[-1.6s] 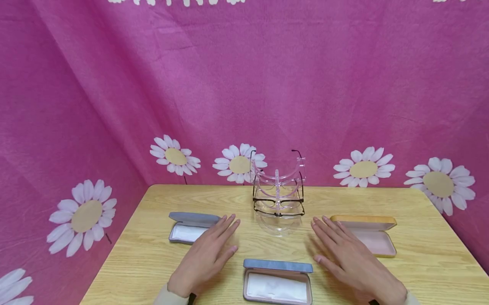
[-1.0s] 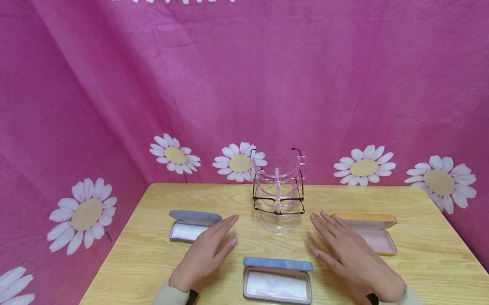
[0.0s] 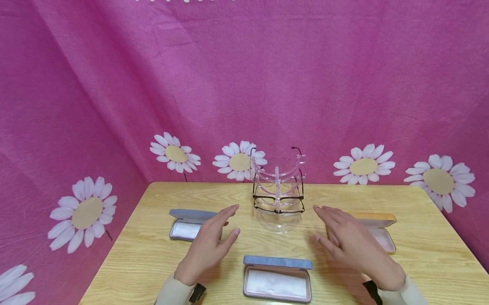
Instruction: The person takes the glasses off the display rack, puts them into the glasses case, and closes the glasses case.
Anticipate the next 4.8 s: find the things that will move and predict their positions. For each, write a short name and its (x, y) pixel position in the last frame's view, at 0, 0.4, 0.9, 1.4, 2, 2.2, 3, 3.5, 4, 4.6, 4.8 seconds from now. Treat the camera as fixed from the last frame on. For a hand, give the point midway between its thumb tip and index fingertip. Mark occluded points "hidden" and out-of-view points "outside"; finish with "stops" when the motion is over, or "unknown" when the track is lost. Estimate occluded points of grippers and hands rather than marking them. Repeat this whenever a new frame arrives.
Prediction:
left hand: (243, 214) (246, 208) (247, 199) (248, 190) (249, 181) (250, 180) (252, 175) stops
right hand: (315, 219) (315, 212) (314, 205) (314, 194) (312, 186) (310, 184) (305, 175) (303, 173) stops

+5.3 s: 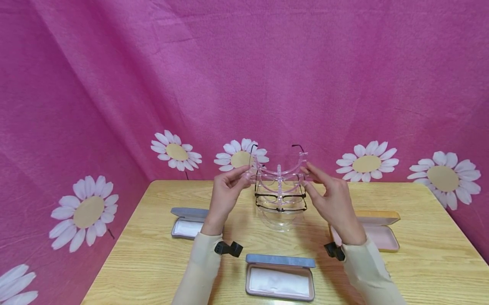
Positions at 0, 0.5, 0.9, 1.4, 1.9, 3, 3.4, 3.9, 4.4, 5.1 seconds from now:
thin silver wire-frame glasses: (277, 175) (281, 178) (282, 182) (284, 191) (281, 203) (279, 213) (277, 216) (276, 218) stops
left hand: (253, 170) (254, 174) (253, 177) (256, 184) (253, 196) (252, 203) (251, 204) (253, 208) (255, 210) (257, 216)
right hand: (304, 171) (309, 174) (311, 174) (313, 182) (310, 194) (306, 209) (305, 213) stops

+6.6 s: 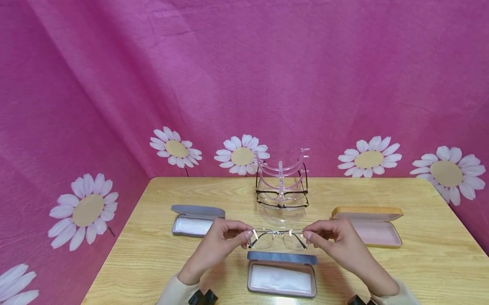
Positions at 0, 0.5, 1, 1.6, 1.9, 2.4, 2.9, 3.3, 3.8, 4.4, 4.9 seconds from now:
thin silver wire-frame glasses: (278, 236) (279, 249) (279, 258) (279, 269) (279, 271) (279, 271) (279, 273) (279, 277) (278, 270) (277, 258) (279, 264)
blue marbled glasses case: (282, 274) (282, 274) (282, 274) (282, 274) (282, 274) (282, 274) (282, 270) (282, 273) (282, 267) (281, 255) (281, 257)
left hand: (256, 229) (255, 243) (255, 250) (255, 259) (256, 262) (257, 262) (257, 265) (256, 269) (257, 263) (257, 251) (257, 255)
right hand: (304, 230) (306, 242) (305, 254) (307, 263) (308, 265) (308, 266) (305, 268) (304, 270) (303, 264) (301, 251) (302, 252)

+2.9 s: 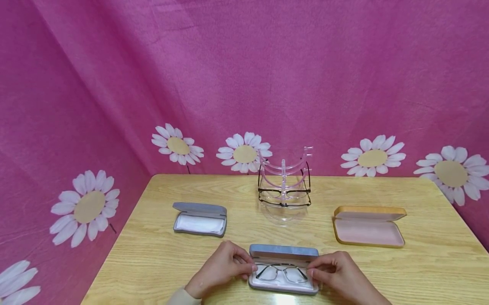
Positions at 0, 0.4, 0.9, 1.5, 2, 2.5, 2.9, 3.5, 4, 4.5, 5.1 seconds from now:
thin silver wire-frame glasses: (281, 272) (281, 276) (280, 269) (279, 257) (281, 262) (282, 262) (282, 262) (282, 262) (282, 262) hidden hidden
blue marbled glasses case: (284, 269) (284, 272) (284, 266) (283, 254) stops
left hand: (259, 264) (257, 267) (258, 262) (259, 250) (259, 254) (257, 253) (252, 240) (256, 242) (258, 240) (259, 246) (257, 239)
right hand: (307, 267) (306, 269) (305, 263) (303, 250) (304, 252) (311, 253) (315, 245) (307, 238) (308, 243) (310, 257) (311, 253)

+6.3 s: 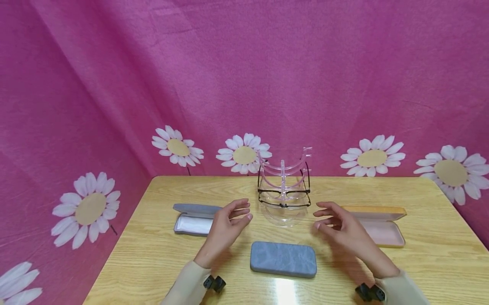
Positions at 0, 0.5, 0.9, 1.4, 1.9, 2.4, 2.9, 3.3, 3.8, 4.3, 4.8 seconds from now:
black half-rim glasses: (283, 191) (283, 191) (283, 191) (283, 191) (283, 191) (284, 191) (284, 191) (284, 192) (283, 194) (283, 201) (283, 210)
left hand: (254, 205) (253, 197) (255, 192) (256, 184) (259, 184) (261, 183) (262, 184) (262, 184) (261, 185) (261, 189) (259, 198)
right hand: (314, 211) (318, 199) (316, 194) (314, 189) (311, 185) (309, 183) (309, 183) (309, 183) (308, 184) (308, 191) (308, 200)

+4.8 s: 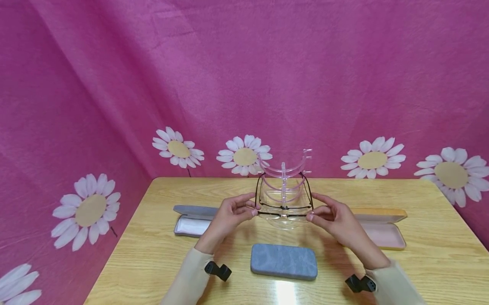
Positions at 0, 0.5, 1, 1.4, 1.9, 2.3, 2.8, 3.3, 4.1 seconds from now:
black half-rim glasses: (283, 212) (284, 219) (285, 226) (282, 230) (280, 230) (278, 230) (272, 229) (264, 228) (252, 226)
left hand: (260, 200) (259, 206) (259, 213) (256, 215) (254, 215) (253, 216) (248, 216) (241, 215) (231, 216)
right hand: (308, 202) (310, 208) (310, 217) (308, 220) (305, 223) (302, 228) (297, 227) (289, 226) (276, 222)

